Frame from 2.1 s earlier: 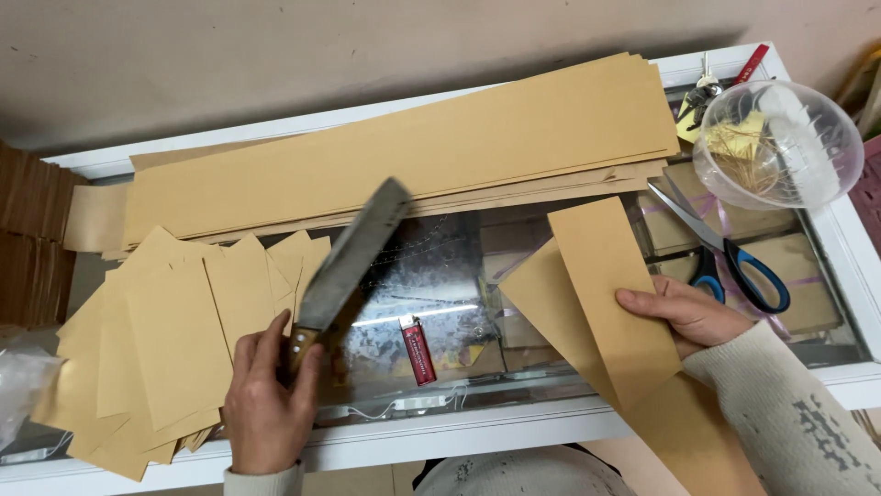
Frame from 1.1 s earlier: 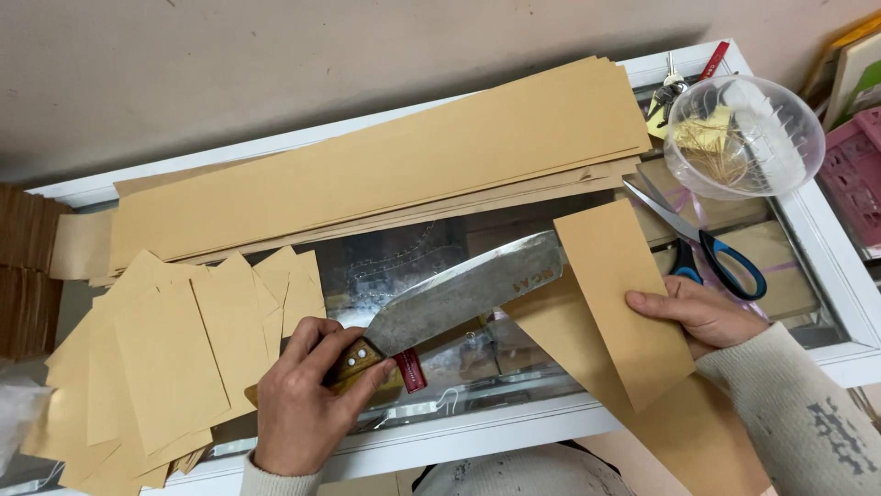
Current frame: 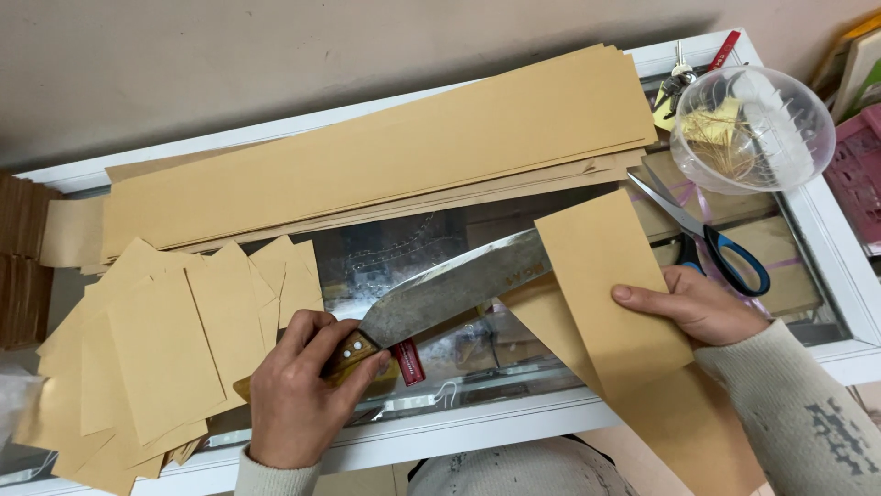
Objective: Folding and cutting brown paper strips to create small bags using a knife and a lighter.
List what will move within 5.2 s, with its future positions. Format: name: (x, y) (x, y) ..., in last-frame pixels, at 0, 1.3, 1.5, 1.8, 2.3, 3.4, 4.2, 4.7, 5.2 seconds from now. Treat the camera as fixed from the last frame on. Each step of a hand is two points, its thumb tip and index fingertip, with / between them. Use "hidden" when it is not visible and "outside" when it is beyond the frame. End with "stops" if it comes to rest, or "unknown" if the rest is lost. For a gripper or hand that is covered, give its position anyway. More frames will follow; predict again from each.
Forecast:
cleaver knife with wooden handle: (424, 302) (479, 300) (485, 298) (453, 295) (459, 297) (493, 305) (484, 305) (491, 305) (463, 302)
folded brown paper strip: (628, 328) (618, 339) (613, 341) (635, 335) (632, 337) (608, 349) (614, 353) (610, 343) (632, 342)
left hand: (385, 355)/(359, 325) (455, 338)/(425, 308) (461, 335)/(430, 304) (429, 339)/(400, 309) (435, 338)/(406, 306) (474, 338)/(446, 305) (460, 341)/(429, 307) (472, 341)/(442, 308) (436, 347)/(406, 315)
right hand: (618, 295)/(606, 304) (601, 316)/(590, 324) (596, 320)/(582, 322) (619, 308)/(607, 314) (616, 316)/(602, 317) (587, 327)/(571, 332) (593, 330)/(576, 329) (589, 322)/(576, 324) (615, 317)/(606, 323)

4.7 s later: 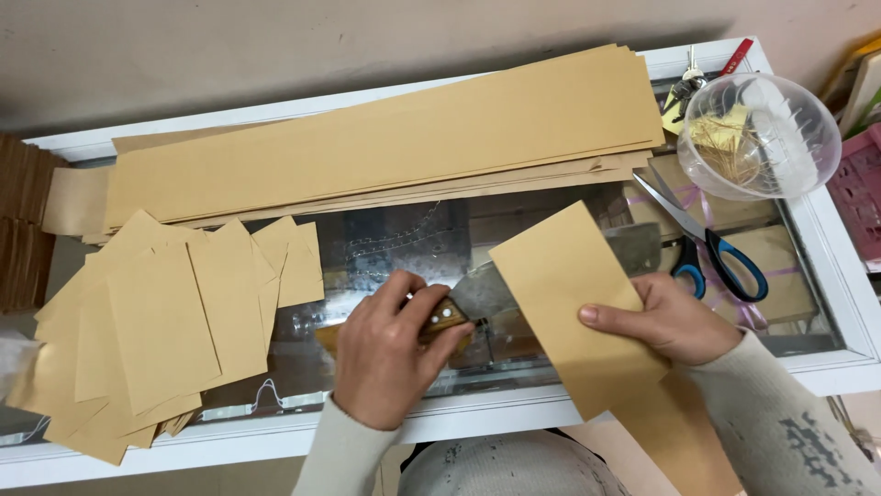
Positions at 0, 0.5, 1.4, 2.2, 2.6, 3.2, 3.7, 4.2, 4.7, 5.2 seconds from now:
cleaver knife with wooden handle: (490, 293) (463, 289) (491, 296) (487, 298) (464, 288) (463, 284) (491, 286) (491, 289) (460, 284) (486, 280)
folded brown paper strip: (606, 339) (628, 340) (606, 351) (609, 353) (633, 344) (637, 341) (613, 351) (617, 345) (633, 343) (606, 359)
left hand: (469, 327)/(442, 293) (433, 331)/(405, 298) (473, 326)/(448, 294) (475, 325)/(452, 291) (435, 334)/(408, 298) (435, 326)/(408, 292) (474, 321)/(449, 285) (467, 325)/(439, 290) (432, 324)/(405, 288) (479, 317)/(454, 282)
right hand: (586, 316)/(573, 318) (612, 314)/(602, 320) (586, 328)/(566, 326) (587, 332)/(565, 326) (618, 321)/(605, 327) (622, 319)/(610, 325) (594, 329)/(574, 327) (601, 321)/(580, 313) (619, 321)/(608, 330) (585, 336)/(567, 336)

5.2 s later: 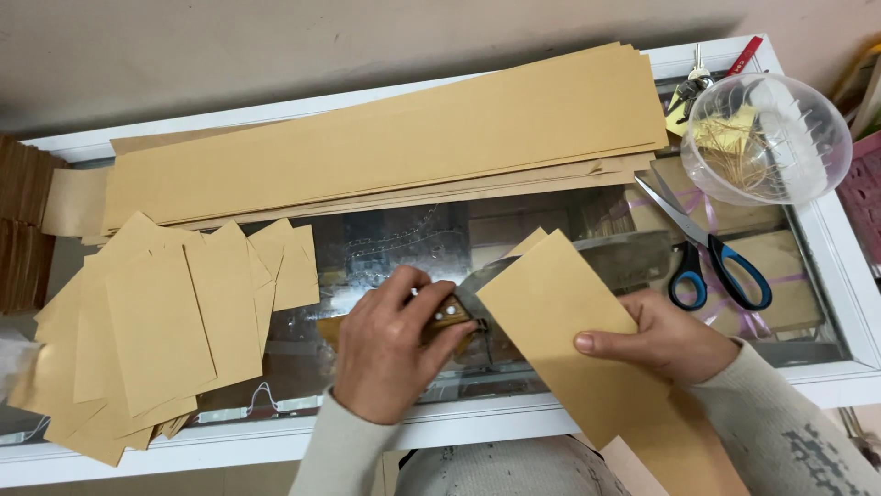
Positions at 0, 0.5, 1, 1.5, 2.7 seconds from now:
cleaver knife with wooden handle: (480, 287) (482, 291) (458, 283) (485, 283) (487, 293)
folded brown paper strip: (603, 366) (618, 357) (630, 358) (606, 371) (627, 361)
left hand: (473, 324)/(448, 289) (457, 328)/(429, 292) (428, 324)/(401, 288) (475, 324)/(449, 286) (464, 332)/(436, 293)
right hand: (581, 344)/(564, 342) (600, 333)/(580, 325) (616, 336)/(604, 340) (582, 351)/(570, 354) (608, 341)/(599, 346)

